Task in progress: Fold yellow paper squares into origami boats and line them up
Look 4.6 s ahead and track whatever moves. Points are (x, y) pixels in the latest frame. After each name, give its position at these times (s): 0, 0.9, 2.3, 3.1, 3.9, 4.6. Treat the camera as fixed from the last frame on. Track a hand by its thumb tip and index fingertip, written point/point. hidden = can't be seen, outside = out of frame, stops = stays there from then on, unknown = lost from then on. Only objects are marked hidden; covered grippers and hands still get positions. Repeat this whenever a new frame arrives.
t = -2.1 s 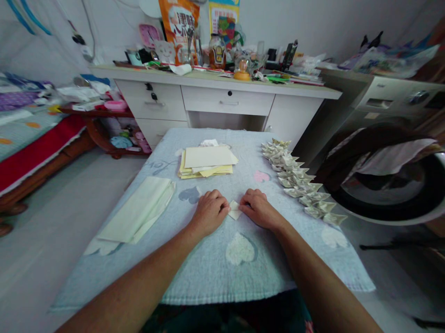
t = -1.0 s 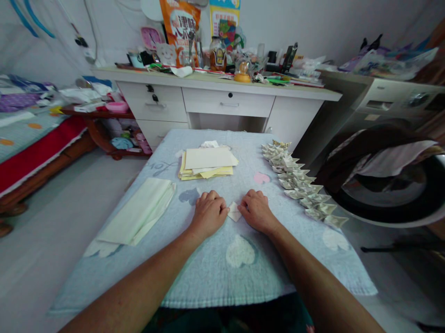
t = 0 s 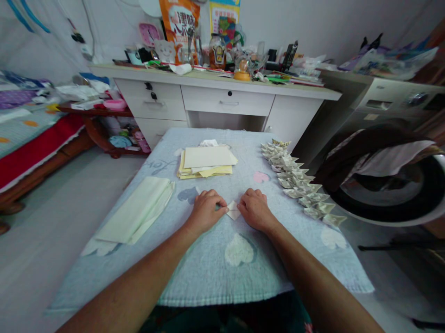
small folded pale yellow paper: (233, 211) (232, 210) (232, 212) (233, 210) (235, 211) (231, 200)
left hand: (227, 209)/(226, 208) (224, 208)/(229, 202) (229, 207)/(234, 204) (229, 206)/(233, 196) (228, 208)/(232, 201) (229, 201)/(227, 199)
right hand: (238, 204)/(241, 208) (234, 206)/(241, 209) (232, 207)/(238, 199) (232, 208)/(237, 194) (242, 206)/(242, 198) (235, 203)/(237, 197)

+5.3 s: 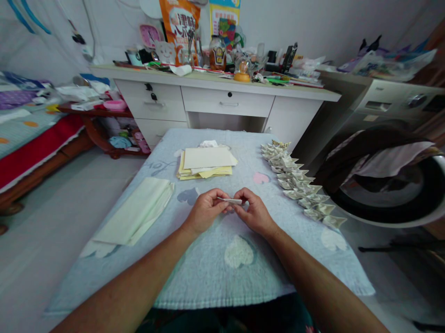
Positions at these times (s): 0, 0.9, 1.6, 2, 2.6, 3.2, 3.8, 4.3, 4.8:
small folded pale yellow paper: (232, 201) (232, 213) (231, 210) stops
left hand: (231, 203)/(229, 201) (226, 215)/(229, 216) (230, 214)/(229, 216) (229, 211)/(226, 213) (226, 209)/(224, 211) (226, 209)/(223, 211) (225, 209)/(221, 208) (223, 210)/(223, 210) (221, 209)/(222, 213)
right hand: (235, 206)/(235, 205) (240, 216)/(235, 214) (235, 214)/(232, 217) (238, 210)/(238, 212) (238, 208)/(240, 212) (238, 208)/(240, 210) (231, 208)/(235, 199) stops

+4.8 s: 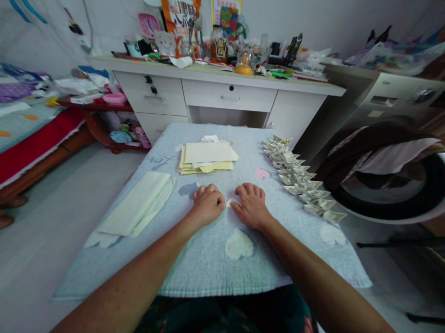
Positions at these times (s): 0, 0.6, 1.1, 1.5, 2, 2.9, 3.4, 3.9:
left hand: (222, 203)/(223, 207) (228, 202)/(228, 196) (229, 204)/(235, 201) (229, 205)/(235, 202) (229, 204)/(235, 201) (227, 205)/(229, 201) (229, 205)/(226, 205) (229, 205)/(226, 206)
right hand: (232, 203)/(236, 194) (232, 203)/(235, 193) (241, 201)/(242, 190) (240, 203)/(241, 190) (245, 202)/(242, 186) (240, 207)/(241, 206) stops

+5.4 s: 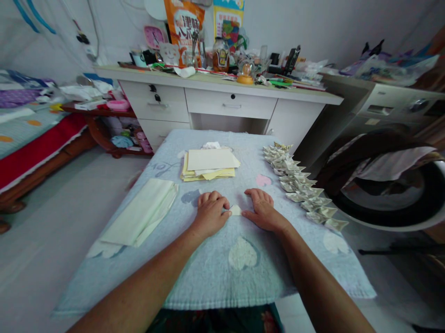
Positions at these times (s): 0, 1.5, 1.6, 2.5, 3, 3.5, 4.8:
right hand: (244, 212)/(244, 195) (234, 214)/(237, 217) (234, 213)/(237, 218) (234, 213)/(236, 215) (236, 209)/(239, 218) (235, 209)/(235, 211) (236, 208)/(239, 209)

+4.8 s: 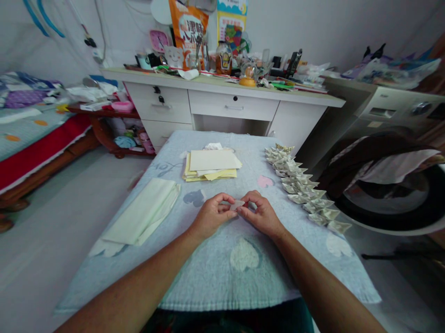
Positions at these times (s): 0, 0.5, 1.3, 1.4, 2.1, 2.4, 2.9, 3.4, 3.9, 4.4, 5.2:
small folded pale yellow paper: (237, 204) (236, 206) (231, 201) (234, 201) (236, 207) (237, 209) (237, 214) (235, 210) (236, 216) stops
left hand: (238, 213)/(233, 205) (238, 209)/(236, 204) (235, 205)/(231, 196) (236, 207)/(231, 198) (239, 214)/(230, 206) (239, 215)/(233, 210) (238, 212)/(234, 214) (232, 206)/(232, 208) (232, 217)/(235, 215) (232, 217)/(235, 219) (232, 216)/(233, 221)
right hand: (238, 209)/(241, 209) (241, 209)/(239, 205) (242, 212)/(233, 206) (244, 209)/(237, 200) (236, 209)/(238, 212) (237, 209)/(240, 214) (237, 208)/(239, 215) (241, 218)/(238, 207) (243, 219)/(236, 215) (239, 220)/(236, 217) (238, 218)/(234, 218)

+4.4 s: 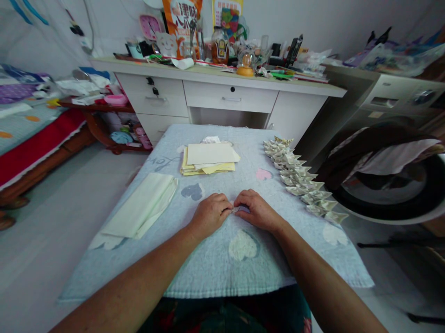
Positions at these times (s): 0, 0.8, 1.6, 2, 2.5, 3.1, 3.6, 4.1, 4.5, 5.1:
left hand: (231, 210)/(234, 212) (230, 209)/(231, 213) (230, 208)/(231, 212) (228, 208)/(229, 212) (230, 207)/(230, 212) (220, 208)/(227, 209) (229, 207)/(228, 212) (229, 208)/(228, 211) (229, 206)/(228, 211) (233, 208)/(232, 208)
right hand: (237, 213)/(234, 210) (236, 211)/(233, 211) (239, 208)/(237, 209) (237, 205)/(237, 209) (235, 209)/(235, 208) (233, 203)/(233, 209) (233, 204)/(233, 208) (238, 206)/(238, 208) stops

